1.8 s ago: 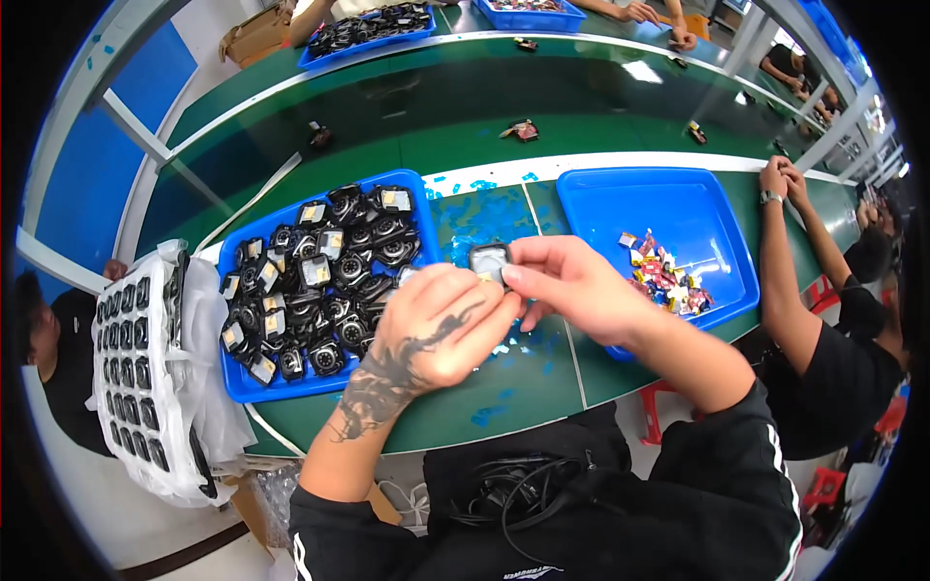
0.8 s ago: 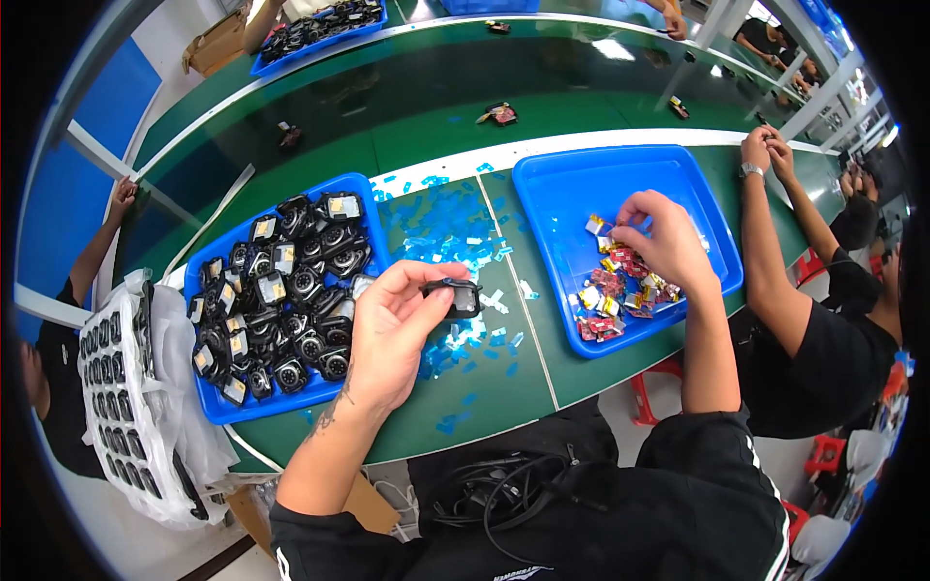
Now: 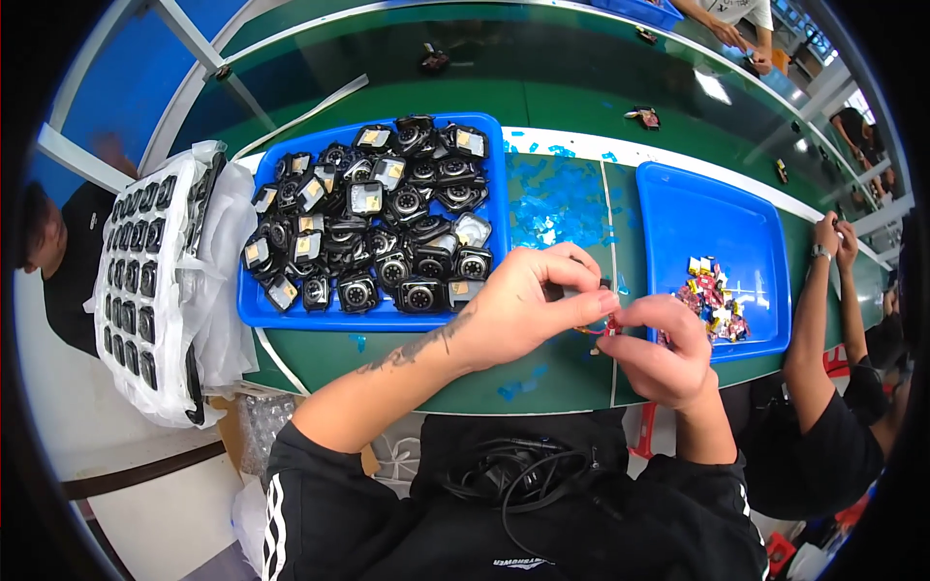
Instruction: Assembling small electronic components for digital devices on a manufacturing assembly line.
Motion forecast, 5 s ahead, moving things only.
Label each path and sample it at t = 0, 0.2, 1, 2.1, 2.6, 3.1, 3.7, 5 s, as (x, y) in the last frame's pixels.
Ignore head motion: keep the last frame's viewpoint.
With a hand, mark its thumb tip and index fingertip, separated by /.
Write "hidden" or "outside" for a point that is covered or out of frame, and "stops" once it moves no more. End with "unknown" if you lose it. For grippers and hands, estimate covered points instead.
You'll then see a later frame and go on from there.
black smartwatch case: (564, 289) (562, 275) (563, 268) (577, 252) (596, 239) (601, 244) (601, 244) (585, 268)
red circuit board with battery: (602, 324) (606, 315) (584, 305) (591, 293) (607, 289) (604, 284) (602, 295) (599, 294)
left hand: (607, 312)/(610, 310) (600, 312)/(599, 296) (592, 309)/(589, 296) (576, 271)/(587, 221) (579, 269)/(581, 209) (583, 276)/(593, 222) (582, 273)/(594, 228) (581, 296)/(592, 282)
right hand: (615, 344)/(611, 341) (646, 297)/(646, 282) (611, 256)/(607, 246) (592, 284)/(588, 267) (607, 282)/(603, 254) (599, 273)/(602, 257) (597, 270)/(614, 266) (612, 296)/(616, 284)

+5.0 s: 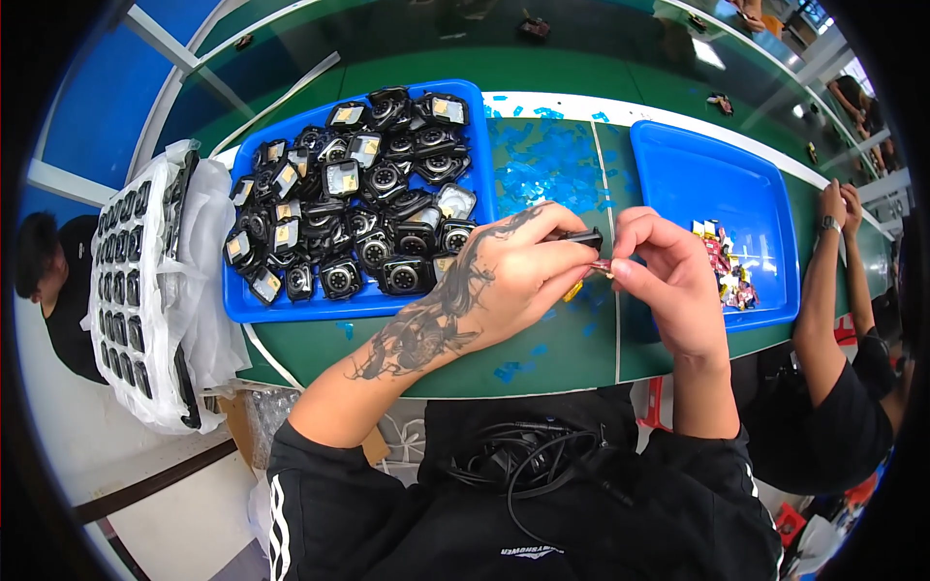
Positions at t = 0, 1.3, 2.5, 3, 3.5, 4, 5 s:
black smartwatch case: (580, 240) (613, 219) (491, 214) (560, 68) (621, 68) stops
black smartwatch case: hidden hidden hidden hidden (530, 209) (545, 222) (572, 234)
red circuit board with battery: (597, 269) (611, 243) (484, 219) (555, 64) (620, 64) stops
red circuit board with battery: hidden hidden hidden hidden hidden (704, 280) (568, 274)
left hand: (579, 270)/(590, 254) (583, 255)/(600, 214) (574, 230)/(554, 148) (360, 178)/(347, 160) (530, 192)/(527, 180) (545, 223)/(558, 171) (604, 285)/(603, 270)
right hand: (612, 269)/(616, 255) (602, 242)/(625, 225) (583, 221)/(597, 169) (559, 77)/(573, 62) (696, 228)/(697, 218) (704, 288)/(711, 273) (625, 262)/(634, 245)

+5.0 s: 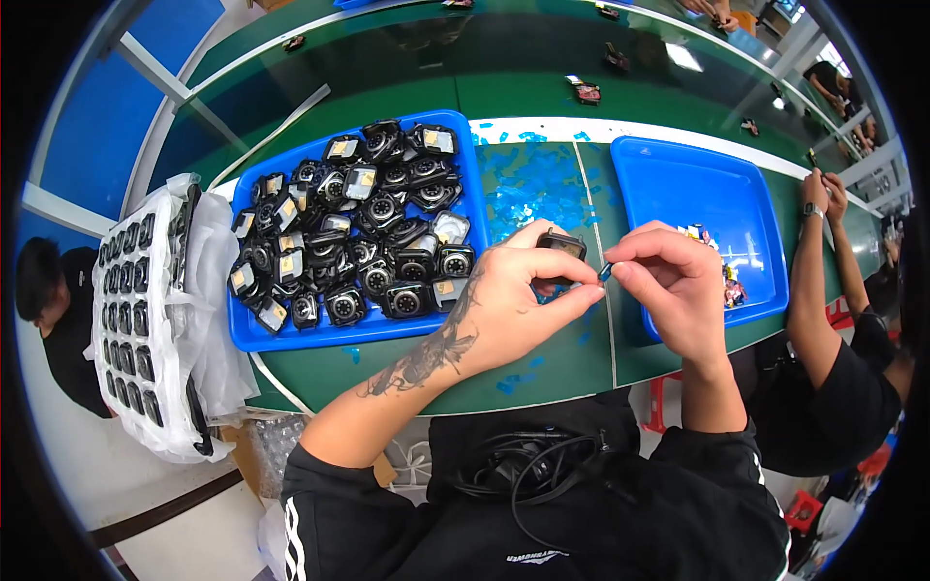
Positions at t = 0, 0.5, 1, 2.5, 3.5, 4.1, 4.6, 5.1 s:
black smartwatch case: (561, 250) (551, 252) (543, 250) (572, 231) (575, 218) (577, 251) (587, 286) (584, 262)
red circuit board with battery: (559, 288) (576, 280) (570, 267) (568, 279) (609, 270) (590, 289) (612, 289) (589, 275)
left hand: (593, 295)/(592, 280) (585, 285)/(581, 275) (584, 274)/(580, 274) (569, 265)/(579, 207) (553, 255)/(589, 217) (567, 284)/(600, 256) (584, 314)/(592, 299) (584, 294)/(594, 267)
right hand: (612, 272)/(619, 255) (608, 267)/(615, 259) (628, 256)/(620, 236) (578, 251)/(583, 239) (587, 273)/(601, 258) (596, 289)/(598, 271) (619, 291)/(615, 287) (601, 281)/(624, 231)

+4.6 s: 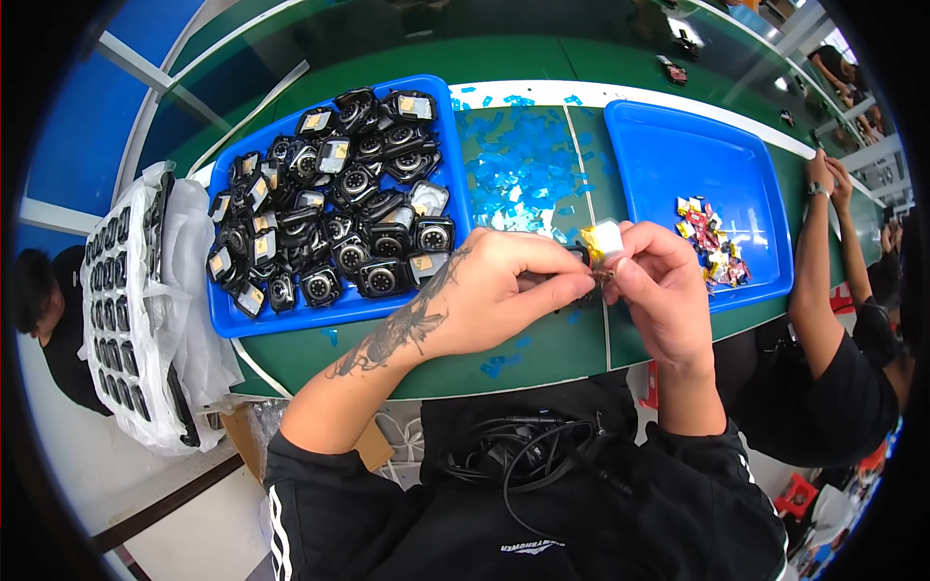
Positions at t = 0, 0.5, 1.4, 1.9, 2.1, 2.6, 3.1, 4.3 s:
black smartwatch case: (575, 261) (572, 235) (545, 225) (540, 40) (595, 45) stops
black smartwatch case: hidden hidden hidden hidden hidden (404, 155) (523, 199) (558, 220)
red circuit board with battery: (603, 266) (576, 250) (556, 225) (536, 33) (594, 40) stops
left hand: (574, 292)/(583, 275) (574, 270)/(586, 240) (561, 249)/(546, 172) (350, 218)/(356, 172) (366, 211)/(369, 165) (372, 112)/(426, 145) (533, 207)/(552, 175) (583, 259)/(579, 263)
right hand: (612, 267)/(608, 262) (593, 255)/(619, 201) (571, 243)/(591, 179) (542, 72)/(561, 53) (584, 51)/(599, 39) (713, 223)/(717, 214) (698, 236)/(696, 220) (600, 228)/(594, 237)

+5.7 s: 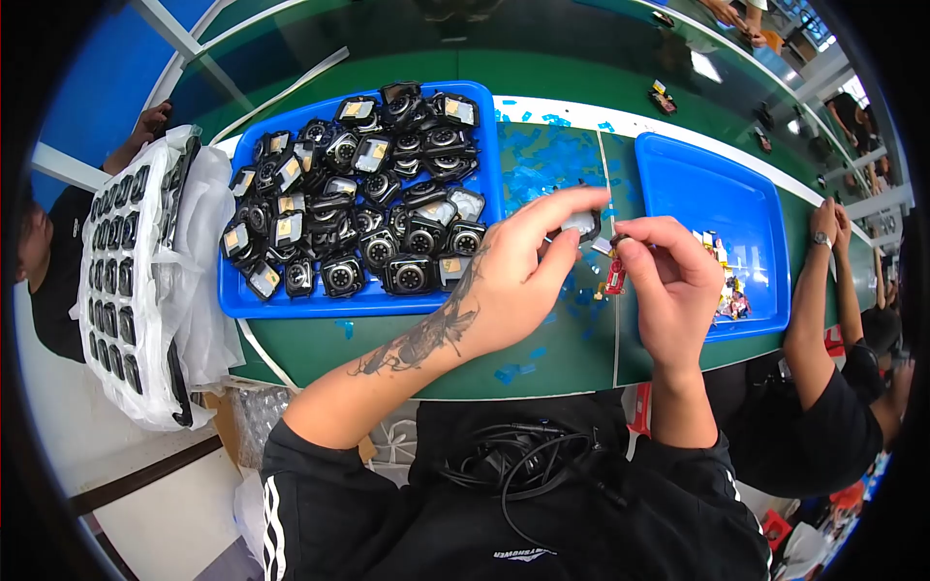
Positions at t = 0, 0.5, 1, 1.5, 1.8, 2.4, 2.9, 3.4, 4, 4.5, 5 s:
black smartwatch case: (577, 225) (595, 214) (603, 231) (591, 212) (594, 226) (586, 240) (591, 257) (590, 237) (594, 235) (598, 233) (575, 79)
red circuit board with battery: (615, 272) (604, 277) (608, 266) (603, 241) (609, 271) (607, 267) (606, 283) (607, 266) (605, 266) (591, 266) (568, 77)
left hand: (581, 239)/(600, 197) (586, 246)/(602, 197) (585, 258)/(606, 210) (579, 243)/(604, 178) (576, 260)/(622, 234) (578, 275)/(593, 256) (588, 292)/(594, 282) (591, 273)/(600, 254) (590, 268)/(602, 196) (589, 256)/(587, 188) (440, 201)/(423, 185)
right hand: (625, 240)/(623, 225) (599, 242)/(603, 230) (603, 237)/(619, 231) (620, 255)/(624, 240) (619, 257)/(622, 244) (629, 252)/(628, 250) (609, 275)/(618, 243) (612, 270)/(617, 244) (610, 256)/(625, 237) (596, 251)/(612, 197) (574, 80)/(587, 71)

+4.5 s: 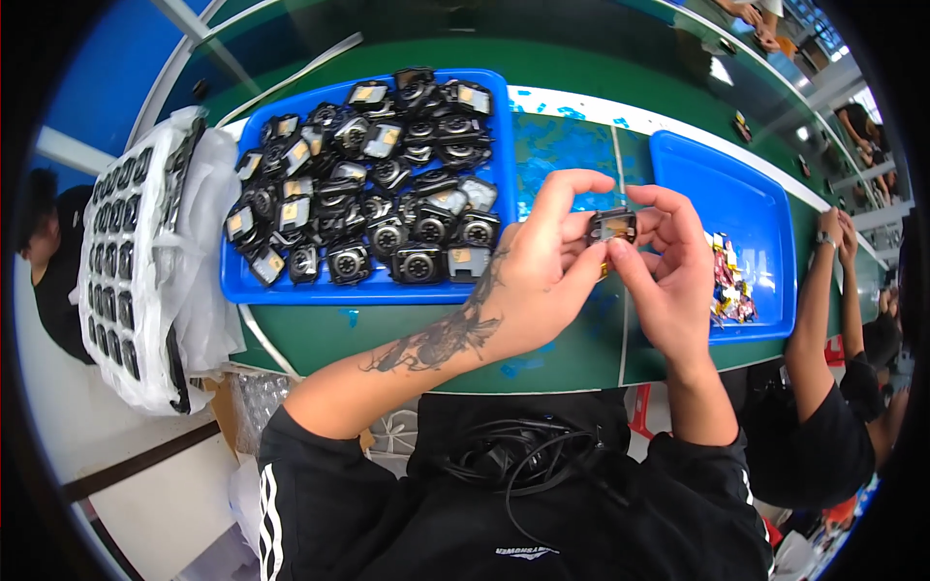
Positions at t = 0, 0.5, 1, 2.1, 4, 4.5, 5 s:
black smartwatch case: (615, 228) (591, 74) (682, 94) stops
black smartwatch case: hidden hidden (516, 181) (596, 232) (597, 211) (608, 217) (612, 221)
red circuit board with battery: (606, 261) (585, 71) (678, 91) stops
red circuit board with battery: hidden hidden hidden (662, 309) (607, 278) (615, 269) (621, 274)
left hand: (605, 251)/(604, 183) (454, 189)/(437, 173) (545, 167)/(537, 160) (618, 284)/(636, 256) (588, 233)/(605, 171) (595, 247)/(609, 204) (601, 249)/(617, 206)
right hand: (611, 246)/(628, 193) (590, 75)/(604, 66) (544, 203)/(538, 192) (663, 265)/(665, 253) (619, 250)/(615, 224) (611, 236)/(615, 224) (617, 244)/(619, 231)

